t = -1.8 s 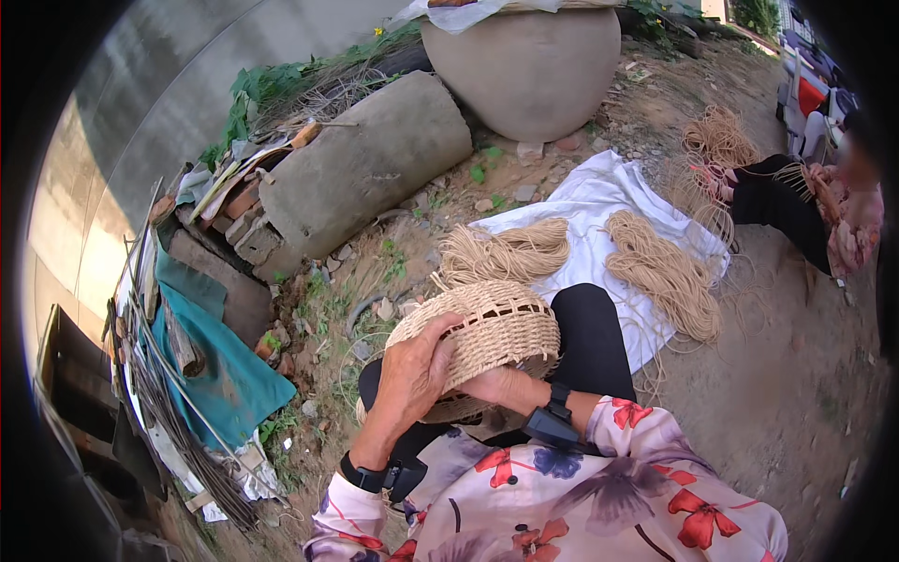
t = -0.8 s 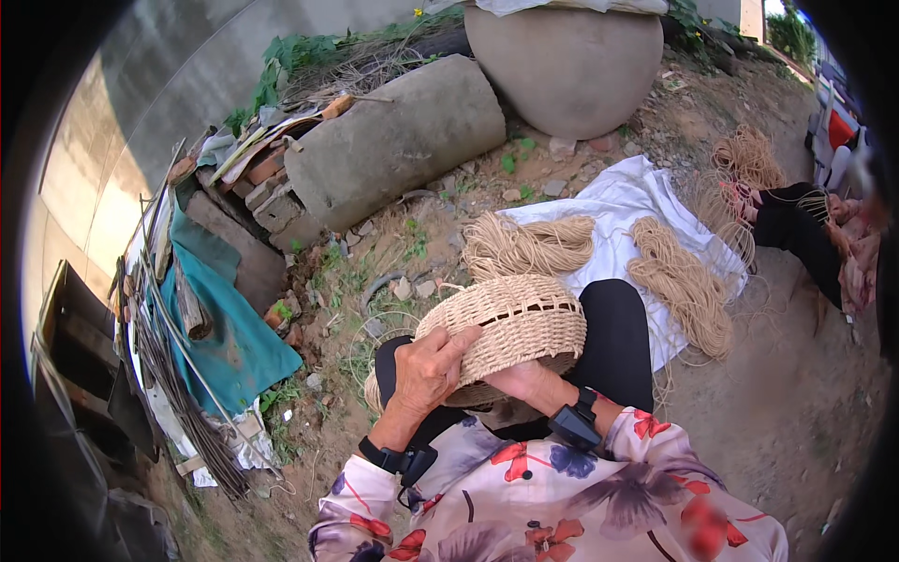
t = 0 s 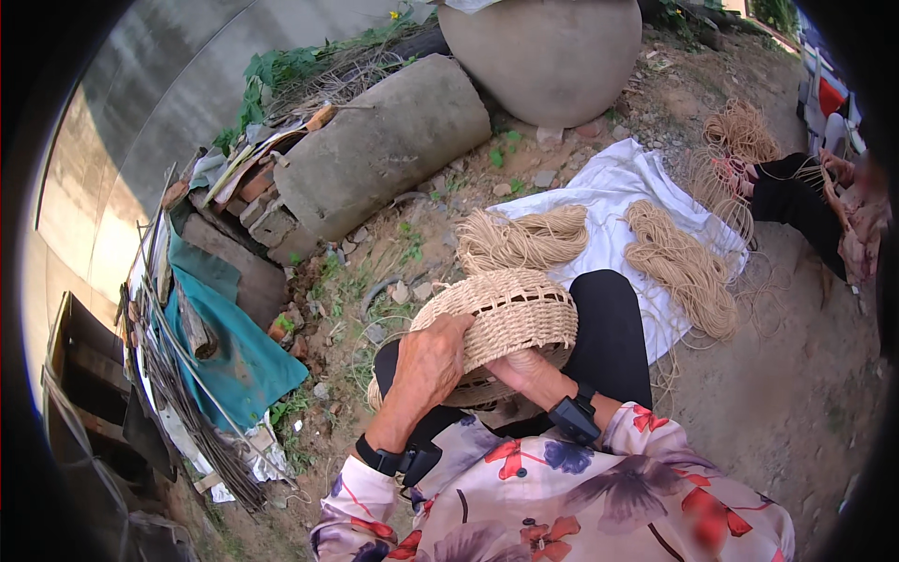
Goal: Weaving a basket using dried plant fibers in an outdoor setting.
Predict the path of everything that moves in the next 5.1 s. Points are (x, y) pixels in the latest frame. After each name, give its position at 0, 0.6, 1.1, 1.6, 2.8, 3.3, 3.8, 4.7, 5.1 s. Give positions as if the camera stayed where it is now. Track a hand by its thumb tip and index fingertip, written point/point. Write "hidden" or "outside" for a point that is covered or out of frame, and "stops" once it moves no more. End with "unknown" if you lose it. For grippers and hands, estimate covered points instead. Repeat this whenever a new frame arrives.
long tan fiber weaving strand: (444, 287) (438, 319) (434, 290) (451, 370) (494, 378) (507, 369) stops
left hand: (457, 338)/(468, 322) (438, 334)/(437, 323) (448, 324)/(443, 319) (436, 330)/(434, 326) (422, 336)/(421, 332) (437, 335)/(429, 332) (417, 347)/(415, 349) (427, 355)/(425, 353) (428, 355)/(427, 352)
right hand: (496, 327)/(474, 311) (497, 323)/(470, 310) (489, 328)/(484, 310) (490, 317)/(472, 311) (485, 330)/(462, 328) unknown

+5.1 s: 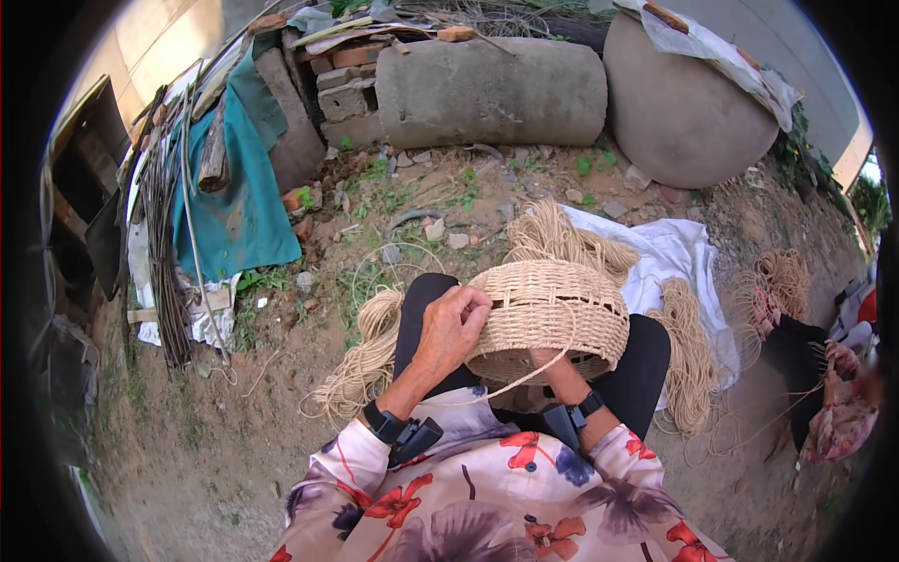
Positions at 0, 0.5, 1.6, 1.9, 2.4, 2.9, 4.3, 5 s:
long tan fiber weaving strand: (552, 360) (549, 363) (480, 308) (551, 371) (553, 370) (432, 318) (453, 358) (420, 321)
left hand: (484, 308)/(483, 305) (489, 310)/(487, 305) (447, 310)/(443, 304) (505, 305)/(496, 298) (503, 304)/(492, 299) (413, 302)/(404, 299) (408, 303)/(407, 280) (301, 289)/(297, 278)

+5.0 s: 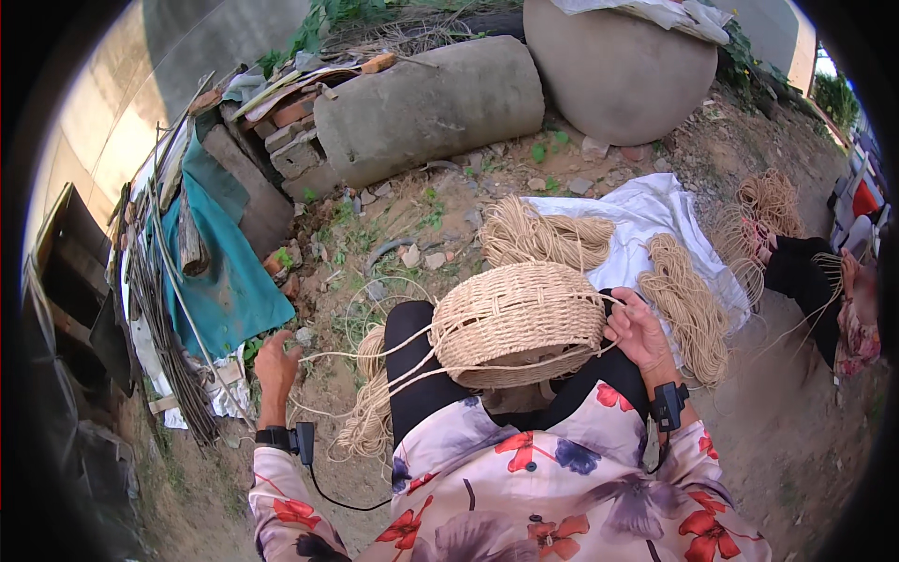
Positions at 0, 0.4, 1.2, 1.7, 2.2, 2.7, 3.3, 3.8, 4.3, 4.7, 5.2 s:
long tan fiber weaving strand: (400, 351) (438, 351) (439, 343) (425, 368) (442, 277) (449, 292) (455, 298) (458, 309) (452, 342) (470, 341) (450, 350)
left hand: (293, 348)/(287, 338) (430, 331)/(427, 335) (413, 330)/(410, 338) (243, 440)/(245, 443) (457, 324)/(461, 319) (465, 327)/(469, 320) (460, 330)/(463, 320) (455, 336)/(468, 326) (440, 323)/(440, 328) (462, 339)/(456, 329) (418, 327)/(416, 322)
right hand: (631, 309)/(615, 294) (632, 312)/(618, 295) (630, 312)/(618, 296) (602, 372)/(583, 378) (512, 320)/(493, 317) (520, 314)/(500, 310) (511, 318)/(495, 312) (512, 322)/(495, 316) (516, 341)/(498, 336) (507, 338)/(489, 334) (508, 335)/(493, 320)

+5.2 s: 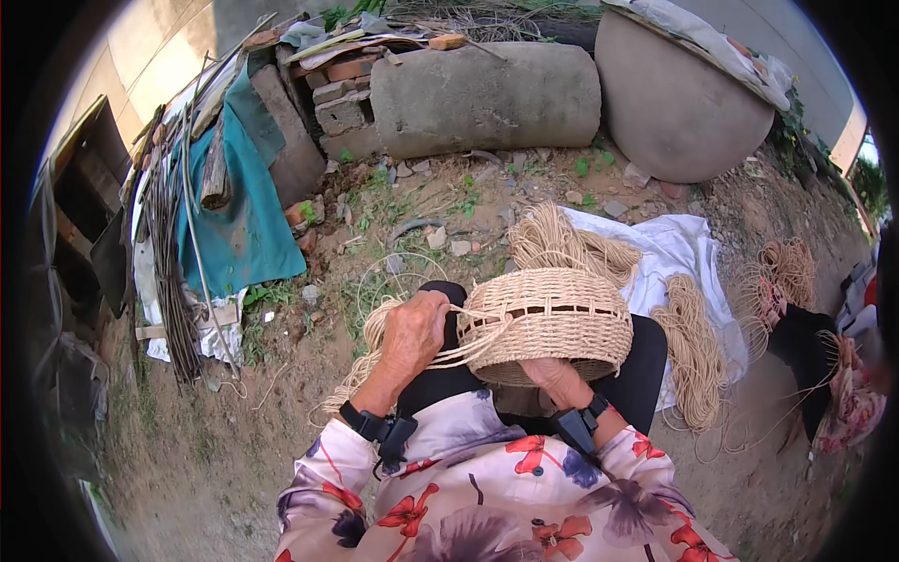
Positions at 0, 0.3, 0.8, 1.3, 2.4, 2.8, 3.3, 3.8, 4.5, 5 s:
woven fiber basket: (546, 325) (545, 325) (547, 325) (547, 325) (547, 325) (547, 325) (550, 326) (549, 321) (565, 312) (554, 315)
long tan fiber weaving strand: (475, 339) (484, 352) (490, 353) (490, 353) (484, 352) (490, 356) (502, 354) (510, 351) (552, 343) (420, 292)
left hand: (447, 309)/(446, 304) (452, 333)/(455, 312) (471, 341)/(459, 332) (464, 334)/(464, 323) (470, 323)/(464, 319) (477, 326)/(470, 324) (467, 335)/(465, 331) (473, 328)/(472, 319) (476, 286)/(472, 284) (285, 342)/(268, 331)
right hand: (528, 337)/(515, 319) (526, 328)/(508, 316) (522, 331)/(505, 316) (521, 330)/(507, 318) (519, 333)/(505, 320) (514, 342)/(511, 321) (516, 345)/(509, 333) (513, 338)/(487, 327) (574, 353)/(542, 342) (622, 307)/(582, 289)

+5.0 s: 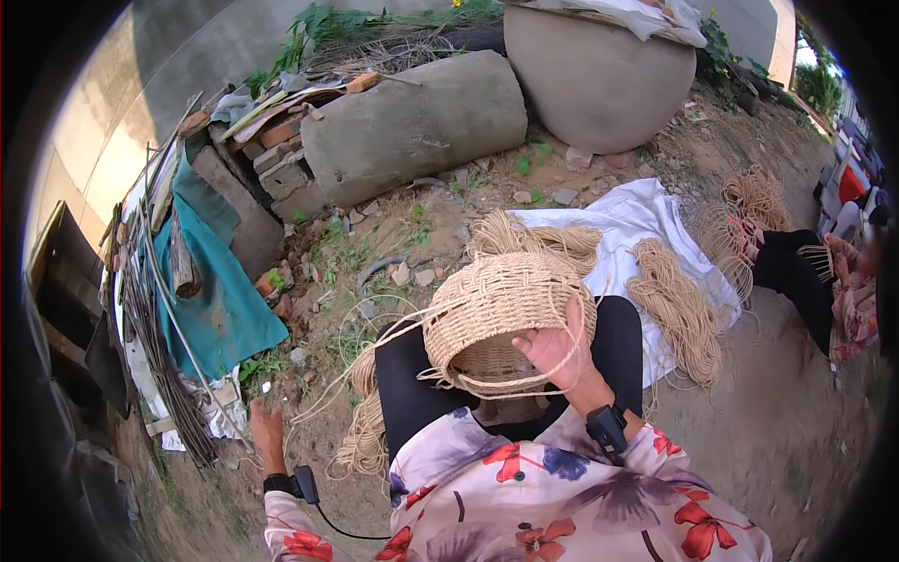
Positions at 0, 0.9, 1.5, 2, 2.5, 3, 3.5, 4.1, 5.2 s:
long tan fiber weaving strand: (393, 330) (375, 367) (383, 344) (423, 344) (436, 373) (450, 371) (442, 370) (449, 336) (459, 352)
left hand: (281, 407)/(264, 400) (276, 425)/(267, 416) (337, 369)/(344, 382) (435, 355)/(424, 326) (445, 317)/(452, 307) (458, 312)/(464, 304) (445, 310)/(444, 311) (446, 319)/(443, 316) (436, 309)/(434, 308)
right hand: (576, 294)/(531, 289) (584, 304)/(538, 298) (582, 308)/(539, 302) (510, 343)/(494, 333) (503, 304)/(477, 293) (483, 336)/(478, 314) (485, 329)/(477, 309) (490, 329)/(478, 318) (485, 313)/(464, 309)

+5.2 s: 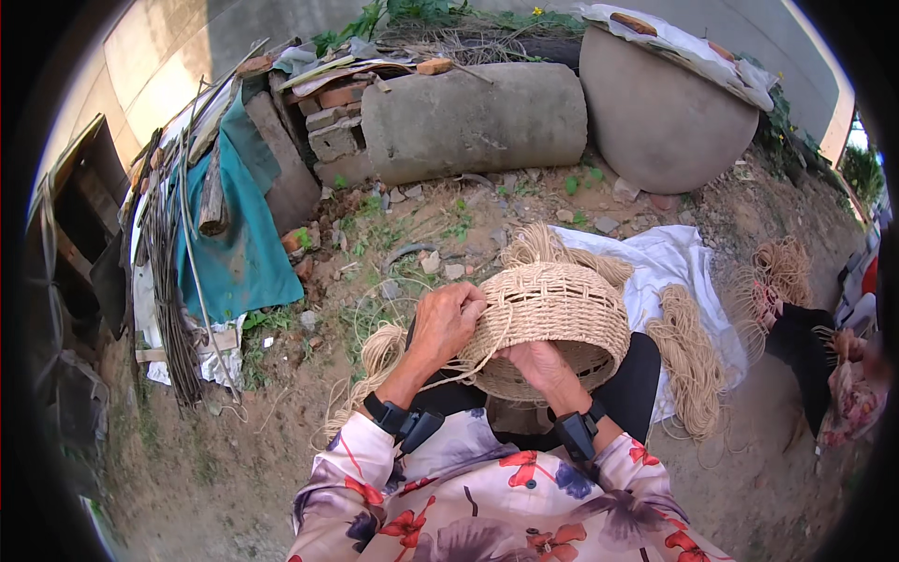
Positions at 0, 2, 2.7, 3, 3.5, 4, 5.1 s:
woven fiber basket: (544, 327) (543, 335) (543, 336) (541, 336) (539, 336) (541, 334) (528, 338)
long tan fiber weaving strand: (487, 351) (477, 367) (481, 364) (484, 357) (492, 367) (497, 366) (436, 339)
left hand: (476, 304)/(473, 302) (463, 332)/(463, 332) (471, 324)/(470, 323) (447, 327)/(441, 327) (445, 327)/(445, 321) (456, 323)/(445, 323) (377, 352)/(372, 355)
right hand: (522, 319)/(500, 310) (521, 326)/(507, 316) (522, 327)/(510, 316) (515, 342)/(510, 324) (546, 326)/(522, 310) (572, 314)/(532, 305) (577, 296)/(596, 244)

